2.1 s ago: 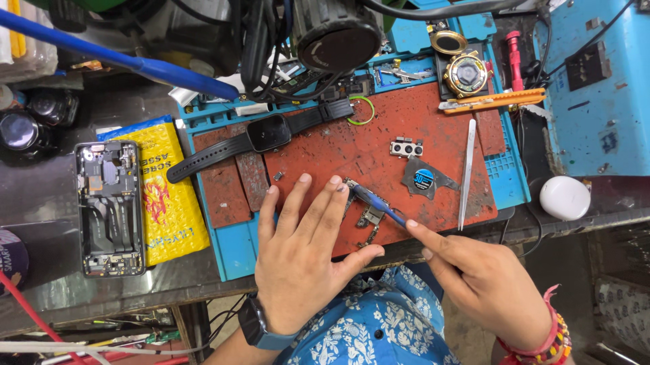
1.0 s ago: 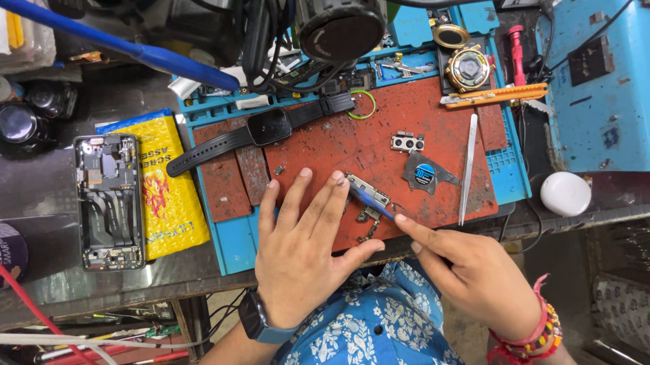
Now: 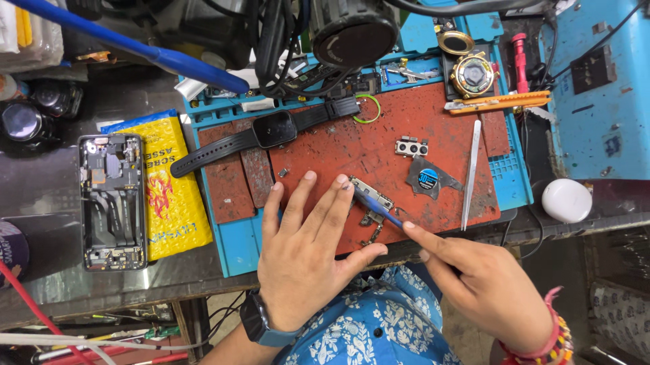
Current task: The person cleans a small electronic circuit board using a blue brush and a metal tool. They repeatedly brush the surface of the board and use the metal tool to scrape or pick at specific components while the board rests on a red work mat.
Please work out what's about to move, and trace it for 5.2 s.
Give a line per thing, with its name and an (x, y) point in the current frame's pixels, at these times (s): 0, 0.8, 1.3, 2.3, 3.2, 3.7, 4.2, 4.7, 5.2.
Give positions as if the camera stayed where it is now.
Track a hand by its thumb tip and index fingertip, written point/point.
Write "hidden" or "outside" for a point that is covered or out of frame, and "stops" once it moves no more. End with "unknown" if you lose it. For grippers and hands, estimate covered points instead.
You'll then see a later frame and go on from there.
blue brush: (390, 217) (449, 210) (442, 224) (417, 178) (472, 198) (447, 215) (401, 211) (416, 218) (405, 225)
small circuit board: (373, 208) (376, 213) (376, 216) (386, 203) (390, 203) (390, 204) (388, 203) (384, 208) (390, 207)
left hand: (382, 251)/(347, 185) (383, 259)/(357, 201) (381, 266)/(357, 207) (372, 246)/(354, 201) (370, 236)/(361, 210) (370, 238)/(361, 211) (370, 237)/(362, 212) (383, 241)/(357, 192) (383, 240)/(358, 186)
right hand: (429, 264)/(408, 221) (466, 261)/(465, 221) (429, 262)/(459, 217) (410, 210)/(432, 174) (471, 236)/(476, 205) (456, 247)/(460, 215) (436, 257)/(421, 217) (448, 265)/(436, 225) (447, 272)/(426, 230)

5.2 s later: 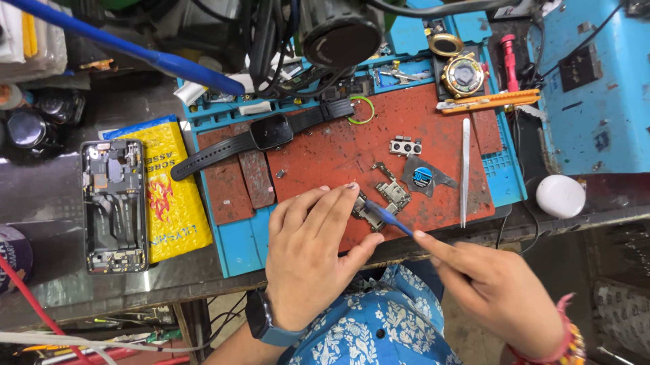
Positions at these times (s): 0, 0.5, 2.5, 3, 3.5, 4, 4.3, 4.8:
blue brush: (398, 224) (392, 219) (385, 218) (387, 219) (433, 206) (411, 226) (420, 226) (410, 232)
left hand: (375, 238)/(349, 185) (375, 238)/(350, 187) (377, 239)/(354, 189) (376, 238)/(352, 189) (374, 236)/(363, 204) (365, 234)/(360, 201) stops
right hand: (441, 269)/(419, 228) (432, 266)/(407, 224) (425, 263)/(402, 224) (427, 262)/(403, 222) (454, 250)/(452, 203) (450, 274)/(431, 234) (453, 272)/(436, 232) (433, 279)/(425, 236)

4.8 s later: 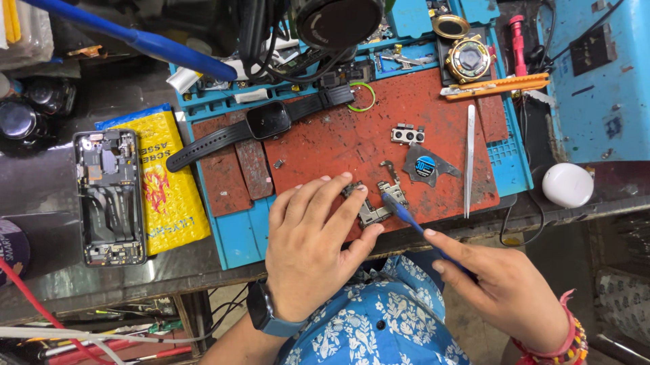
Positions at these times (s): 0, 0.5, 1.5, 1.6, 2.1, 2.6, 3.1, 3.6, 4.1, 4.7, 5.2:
blue brush: (413, 223) (412, 227) (397, 223) (412, 221) (393, 213) (432, 196) (395, 209) (393, 209) (393, 206) (391, 206) (394, 212)
left hand: (376, 231)/(360, 191) (390, 251)/(362, 196) (390, 248)/(362, 196) (391, 248)/(363, 196) (390, 246)/(358, 192) stops
right hand: (437, 270)/(428, 227) (428, 274)/(419, 224) (413, 282)/(406, 224) (419, 276)/(419, 220) (406, 270)/(400, 217) (434, 248)/(438, 198) (410, 262)/(400, 207) (408, 265)/(401, 210) (410, 263)/(400, 208) (409, 260)/(399, 206) (411, 266)/(402, 211)

